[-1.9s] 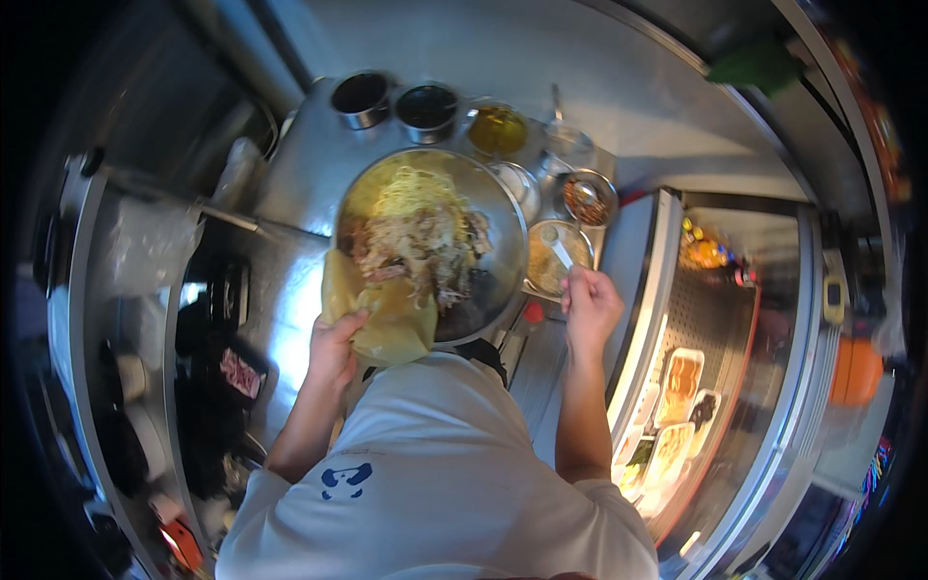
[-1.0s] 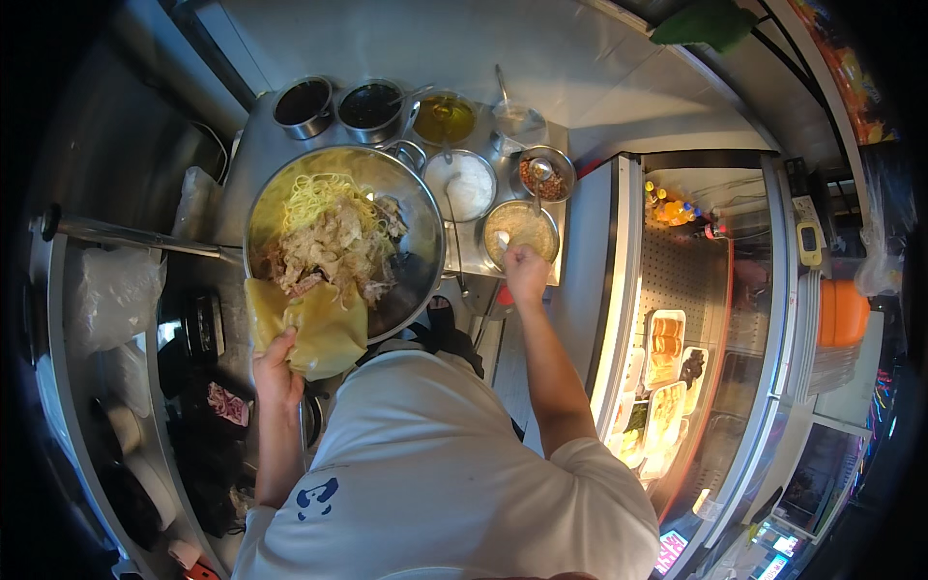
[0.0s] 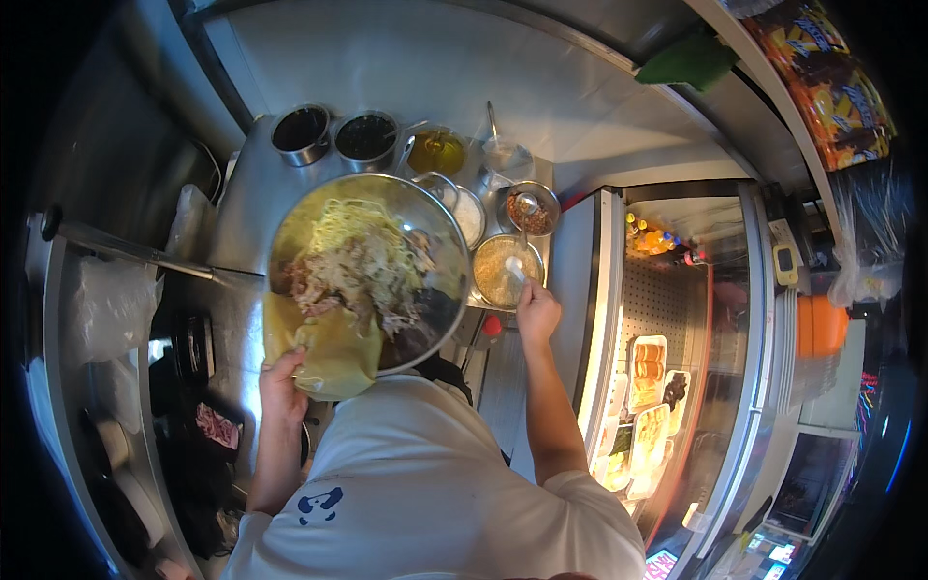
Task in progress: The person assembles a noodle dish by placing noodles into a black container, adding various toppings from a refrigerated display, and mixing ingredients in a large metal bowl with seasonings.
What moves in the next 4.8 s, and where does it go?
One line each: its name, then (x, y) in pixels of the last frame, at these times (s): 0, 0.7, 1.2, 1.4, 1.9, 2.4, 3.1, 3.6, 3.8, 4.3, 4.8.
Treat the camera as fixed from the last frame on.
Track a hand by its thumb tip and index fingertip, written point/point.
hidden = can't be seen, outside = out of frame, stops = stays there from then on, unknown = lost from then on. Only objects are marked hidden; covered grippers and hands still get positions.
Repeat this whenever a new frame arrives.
large metal bowl of noodles and meat: (370, 273) (295, 314) (326, 308) (331, 300) (336, 294) (337, 294) (338, 295) (336, 295) (335, 296) (314, 289) (317, 297)
yellow rubber sheet: (325, 347) (292, 392) (308, 378) (307, 370) (308, 362) (313, 362) (313, 361) (309, 361) (310, 363) (306, 370) (330, 379)
small white plastic spoon: (518, 271) hidden hidden hidden (490, 279) stops
long steel ladle: (451, 267) (451, 267) (473, 241) (486, 239) (489, 240) (473, 247) (406, 284) (440, 277) (487, 251) (462, 258) (462, 258)
left hand: (298, 351)/(296, 330) (273, 403)/(266, 389) (292, 389)/(285, 372) (291, 381)/(285, 362) (292, 370)/(287, 352) (295, 366)/(295, 351) (295, 363)/(296, 347) (292, 363)/(292, 350) (286, 367)/(287, 353) (286, 381)/(278, 367) (310, 399)/(302, 390)
right hand: (527, 282)/(531, 279) (456, 276)/(442, 264) (478, 238)/(475, 235) (500, 233)/(488, 235) (505, 236)/(494, 237) (495, 250)/(484, 245) (412, 286)/(408, 286) (454, 269)/(441, 274) (499, 255)/(487, 254) (494, 260)/(493, 248) (504, 150)/(511, 137)

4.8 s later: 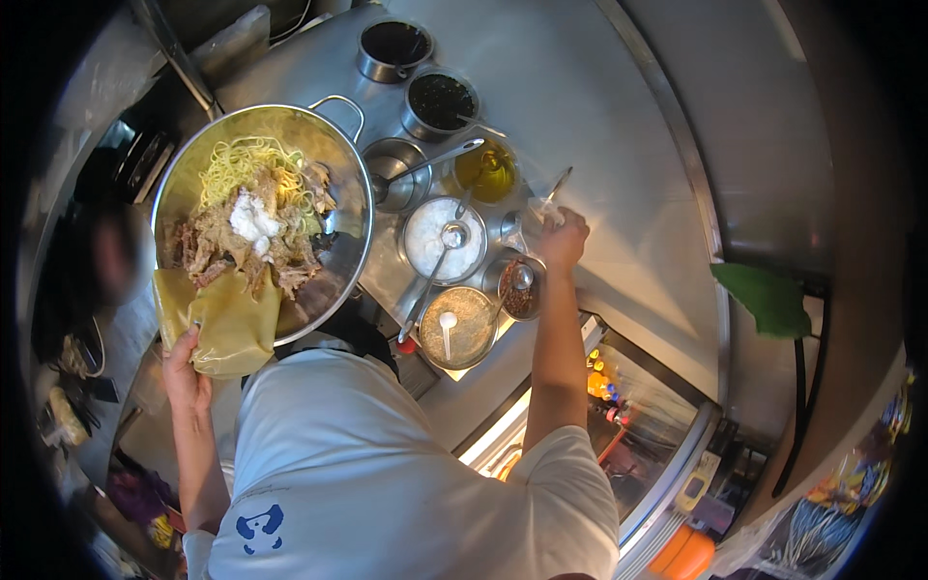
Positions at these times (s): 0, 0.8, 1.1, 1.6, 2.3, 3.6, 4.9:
yellow rubber sheet: (222, 320) (221, 325) (219, 326) (221, 326) (221, 322) (217, 304) (206, 300)
clear plastic cover: (536, 226) (532, 225) (518, 225) (539, 253) (503, 244) stops
steel ladle with small round bowl: (555, 188) (555, 188) (555, 188) (555, 188) (546, 189) (533, 220) (255, 228)
left hand: (191, 329)/(190, 311) (187, 336)/(188, 318) (184, 333)/(184, 313) (188, 336)/(188, 319) (188, 332)/(188, 312) (191, 307)/(195, 278) (190, 301)/(200, 270)
right hand: (546, 217)/(562, 209) (541, 204)/(548, 199) (531, 197)/(541, 194) (540, 286)/(541, 277) (552, 183)/(564, 188) (573, 223)/(568, 223) (338, 259)/(336, 254)

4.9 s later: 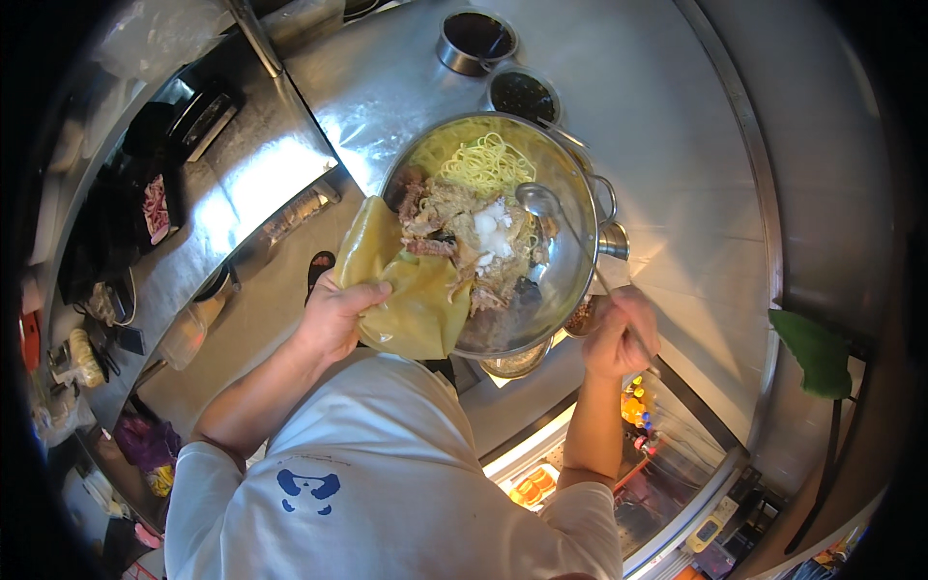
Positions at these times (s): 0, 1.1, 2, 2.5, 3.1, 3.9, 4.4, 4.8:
large metal bowl of noodles and meat: (489, 235) (486, 234) (493, 240) (493, 240) (498, 241) (501, 241) (367, 180) (330, 193)
yellow rubber sheet: (405, 291) (407, 300) (406, 298) (407, 297) (412, 299) (412, 297) (299, 278) (276, 287)
steel ladle with small round bowl: (583, 254) (659, 272) (586, 297) (587, 298) (663, 294) (661, 298) (634, 242) (629, 229)
left hand: (386, 290)/(394, 256) (380, 299)/(383, 265) (384, 295)/(392, 262) (386, 294)/(394, 261) (387, 293)/(394, 261) (390, 289)/(398, 260) (260, 282)/(260, 256) (242, 294)/(241, 275)
right hand: (629, 296)/(618, 290) (668, 276)/(659, 276) (639, 312)/(629, 308) (644, 318)/(631, 311) (696, 318)/(684, 311) (691, 327)/(679, 317) (642, 237)/(641, 240) (625, 228)/(630, 225)

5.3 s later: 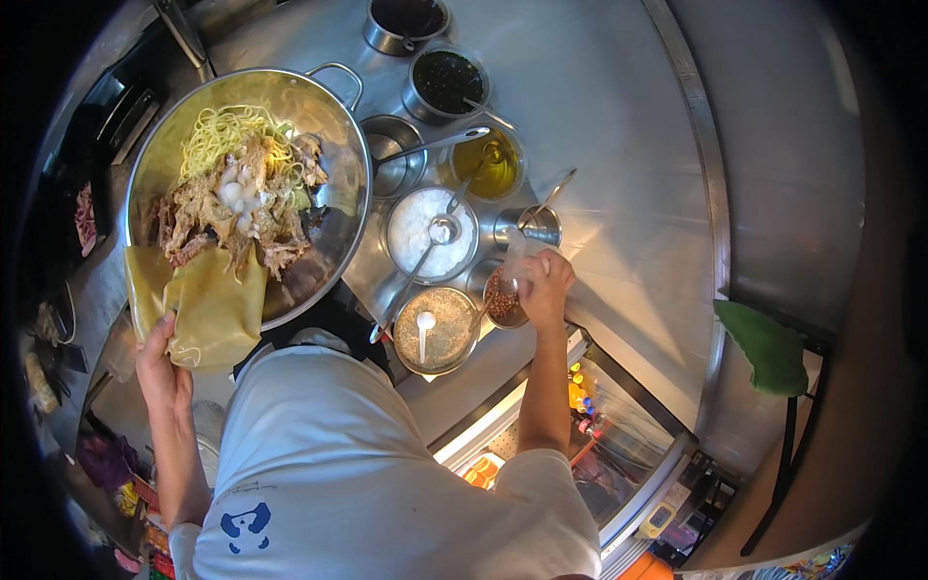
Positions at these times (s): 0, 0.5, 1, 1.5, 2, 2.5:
clear plastic cover: (526, 264) (532, 212) (530, 214) (523, 226) (536, 236) (536, 236)
steel ladle with flat wide handle: (425, 146) (425, 146) (425, 146) (425, 146) (425, 146) (426, 232)
left hand: (165, 317)/(169, 300) (163, 318)/(163, 300) (163, 319)/(166, 302) (169, 316)/(168, 294) (174, 310)/(173, 281) (172, 310)/(168, 281)
right hand: (523, 277)/(529, 259) (567, 201)/(570, 190) (517, 250)/(529, 242) (514, 255)/(524, 243) (468, 158)/(488, 138) (477, 232)/(481, 241)

